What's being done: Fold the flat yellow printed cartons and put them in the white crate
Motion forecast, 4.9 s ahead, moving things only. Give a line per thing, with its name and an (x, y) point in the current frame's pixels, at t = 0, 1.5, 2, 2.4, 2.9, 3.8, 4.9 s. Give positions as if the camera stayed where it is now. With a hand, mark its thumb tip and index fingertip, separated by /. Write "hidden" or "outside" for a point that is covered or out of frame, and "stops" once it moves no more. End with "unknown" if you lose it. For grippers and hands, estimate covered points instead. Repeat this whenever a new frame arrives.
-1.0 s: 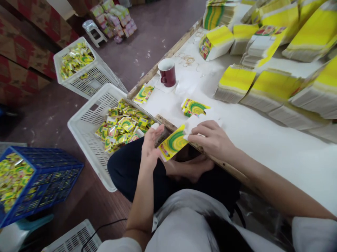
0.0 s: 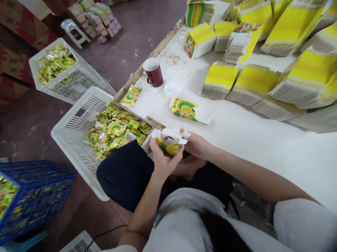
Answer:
yellow printed carton: (170, 143) (172, 139) (169, 137) (168, 139) (142, 128) hidden hidden
yellow printed carton: (187, 110) (187, 110) (187, 110) (187, 110) (187, 110) (165, 126) (163, 141)
left hand: (182, 148)/(158, 131) (177, 148)/(168, 132) (162, 140)/(155, 133) (164, 140)/(156, 133) (139, 137)/(135, 135) (151, 151)/(154, 132) (135, 144)/(145, 130)
right hand: (179, 129)/(169, 141) (182, 142)/(175, 139) (178, 142)/(174, 134) (179, 144)/(174, 138) (181, 132)/(180, 114) (181, 135)/(180, 124) (180, 135)/(174, 137)

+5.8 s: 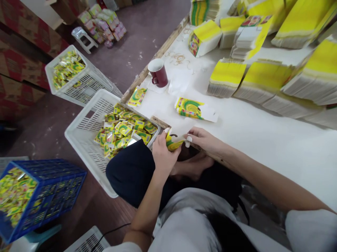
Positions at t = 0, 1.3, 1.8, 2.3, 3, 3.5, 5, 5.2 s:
yellow printed carton: (175, 140) (183, 146) (175, 140) (180, 137) hidden hidden hidden hidden
yellow printed carton: (193, 109) (193, 109) (193, 109) (193, 109) (191, 110) (162, 140) (181, 151) (177, 153)
left hand: (181, 143)/(167, 131) (187, 153)/(178, 137) (179, 147)/(169, 135) (183, 145)/(169, 130) (168, 134)/(163, 133) (152, 136)/(157, 123) (189, 159)/(174, 141) (191, 159)/(166, 140)
right hand: (181, 138)/(184, 138) (179, 148)/(168, 136) (183, 142)/(172, 132) (182, 144)/(178, 126) (205, 120)/(199, 109) (178, 155)/(179, 145) (185, 141)/(184, 145) (178, 146)/(176, 150)

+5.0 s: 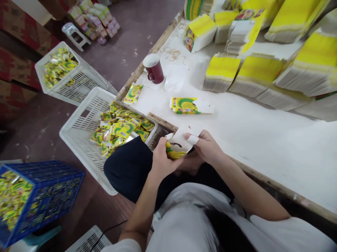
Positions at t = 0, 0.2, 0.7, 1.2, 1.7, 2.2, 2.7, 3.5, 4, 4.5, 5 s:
yellow printed carton: (178, 145) (174, 147) (175, 139) (176, 142) (177, 141) (173, 140) (132, 132) hidden hidden hidden hidden
yellow printed carton: (188, 106) (188, 106) (188, 106) (188, 106) (188, 106) (188, 106) (188, 106) (186, 105) (151, 142) (166, 136) (166, 139)
left hand: (186, 153)/(170, 135) (188, 153)/(163, 135) (175, 141)/(170, 131) (180, 146)/(169, 134) (182, 152)/(174, 133) (178, 151)/(168, 135) (142, 138)/(137, 125) (161, 137)/(160, 134) (128, 143)/(153, 135) (160, 137)/(162, 134) (157, 137)/(158, 134)
right hand: (182, 135)/(180, 139) (175, 141)/(173, 145) (181, 137)/(186, 138) (181, 140)/(176, 136) (176, 148)/(168, 131) (186, 144)/(175, 142) (180, 136)/(176, 117) (193, 112)/(196, 107) (167, 159)/(169, 150) (175, 141)/(178, 136) (183, 141)/(177, 141)

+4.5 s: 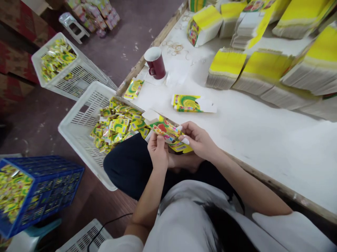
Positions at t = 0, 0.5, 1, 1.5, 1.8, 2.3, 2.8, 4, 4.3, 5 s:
yellow printed carton: (168, 133) (168, 136) (174, 147) (177, 145) (174, 140) (180, 144) (176, 140) (177, 140) (180, 139) (139, 124)
left hand: (162, 134)/(163, 131) (158, 134)/(160, 131) (185, 162)/(174, 131) (187, 154)/(168, 132) (185, 149)/(163, 131) (185, 155)/(178, 134) (181, 147)/(171, 132) (183, 149)/(171, 129) (184, 148)/(174, 127) (148, 131)/(144, 127)
right hand: (177, 138)/(180, 134) (185, 139)/(179, 138) (180, 147)/(177, 147) (184, 130)/(186, 134) (186, 134)/(176, 140) (175, 148)/(168, 131) (185, 143)/(174, 140) (190, 143)/(179, 141) (186, 146)/(180, 130) (194, 111)/(197, 106)

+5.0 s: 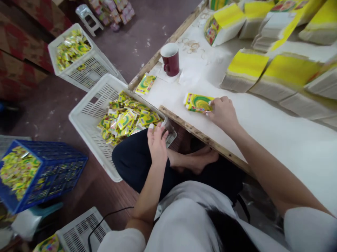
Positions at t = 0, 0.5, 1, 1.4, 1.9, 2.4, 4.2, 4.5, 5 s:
yellow printed carton: (200, 104) (170, 137) (174, 139) (168, 139) (181, 139) (189, 143) (193, 143) (191, 142) (189, 142)
left hand: (157, 127)/(153, 124) (150, 139)/(172, 116) (171, 138)/(181, 125) (155, 138)/(176, 128) (159, 136)/(175, 126) (198, 154)/(180, 123) (195, 157)/(188, 134) (193, 154)/(188, 134) (190, 152)/(185, 133)
right hand: (204, 112)/(208, 107) (184, 145)/(188, 144) (185, 147)/(192, 147) (174, 159)/(179, 147) (197, 137)/(191, 139) (202, 138)/(193, 138) (189, 143)/(180, 134) (197, 143)/(186, 130) (197, 149)/(190, 143)

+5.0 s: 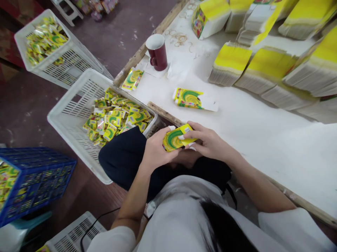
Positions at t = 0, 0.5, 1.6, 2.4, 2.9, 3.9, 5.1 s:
yellow printed carton: (192, 99) (192, 99) (161, 127) (166, 129) (168, 142) (178, 130) (181, 138)
left hand: (180, 148)/(174, 129) (132, 124)/(139, 114) (145, 128)/(165, 123) (160, 128)/(164, 126) (159, 159)/(161, 124) (186, 145)/(166, 122) (187, 149)/(176, 127)
right hand: (187, 144)/(180, 138) (198, 109)/(200, 100) (170, 141)/(176, 132) (173, 136)/(178, 133) (185, 142)/(179, 142) (198, 134)/(176, 128) unknown

